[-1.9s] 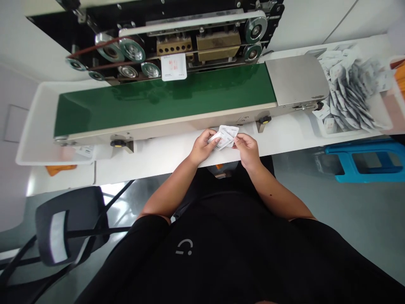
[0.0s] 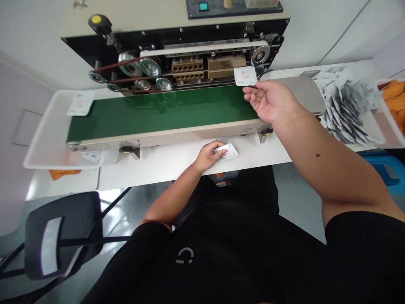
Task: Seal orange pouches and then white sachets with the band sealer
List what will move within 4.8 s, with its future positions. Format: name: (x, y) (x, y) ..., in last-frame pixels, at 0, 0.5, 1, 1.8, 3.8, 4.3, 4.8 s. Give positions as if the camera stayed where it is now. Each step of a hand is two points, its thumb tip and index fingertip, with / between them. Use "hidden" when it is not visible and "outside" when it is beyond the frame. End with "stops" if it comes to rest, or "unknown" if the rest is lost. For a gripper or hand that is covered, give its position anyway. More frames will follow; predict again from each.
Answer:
white sachet with red print: (245, 76) (216, 80) (216, 80) (216, 80) hidden hidden hidden
white sachet with red print: (227, 151) (228, 145) (232, 155) (288, 74) (161, 83) stops
bunch of white sachets: hidden hidden hidden hidden hidden (384, 93) (290, 138)
left hand: (226, 151)/(224, 150) (225, 150)/(223, 143) (228, 156)/(229, 153) (227, 155)/(228, 149) (225, 151)/(224, 151) (225, 150)/(223, 150) (232, 161)/(233, 150)
right hand: (252, 78)/(253, 84) (242, 150)/(243, 147) (238, 157)/(237, 150) (295, 88)/(296, 86) (355, 109)/(357, 111) (381, 106)/(387, 104) (291, 147)/(289, 145)

